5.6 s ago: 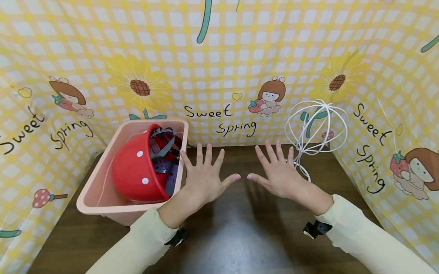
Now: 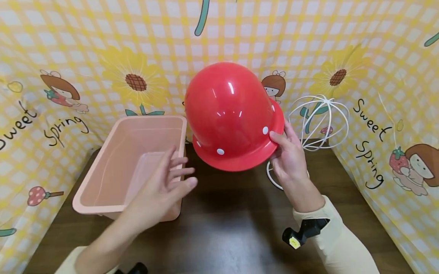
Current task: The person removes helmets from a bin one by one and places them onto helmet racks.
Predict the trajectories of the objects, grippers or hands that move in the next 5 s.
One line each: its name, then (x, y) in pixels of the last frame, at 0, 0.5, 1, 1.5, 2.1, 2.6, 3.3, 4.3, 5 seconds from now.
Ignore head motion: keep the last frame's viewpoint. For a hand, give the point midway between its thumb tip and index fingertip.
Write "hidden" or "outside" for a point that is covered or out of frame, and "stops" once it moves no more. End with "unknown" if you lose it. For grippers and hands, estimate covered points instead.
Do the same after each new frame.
red hard hat: (233, 116) (234, 121) (232, 117) (231, 115) (239, 103) (275, 80) (327, 86) (326, 112) (321, 118)
left hand: (179, 159) (204, 151) (197, 138) (196, 137) (204, 125) (234, 109) (284, 111) (287, 130) (283, 134)
right hand: (266, 119) (265, 131) (257, 136) (253, 133) (262, 122) (300, 106) (348, 110) (342, 134) (336, 139)

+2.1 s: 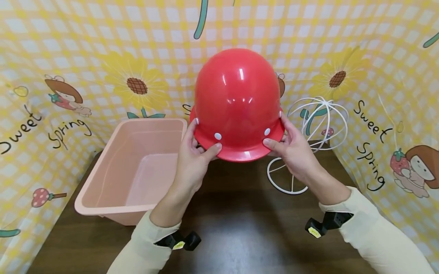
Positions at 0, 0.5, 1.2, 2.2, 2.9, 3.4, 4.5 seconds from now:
red hard hat: (237, 105) (273, 83) (325, 87) (325, 114) (320, 119) stops
left hand: (203, 128) (233, 111) (282, 112) (286, 131) (282, 136) (283, 135) (260, 131)
right hand: (261, 124) (298, 108) (346, 111) (341, 135) (335, 141) (335, 142) (359, 138)

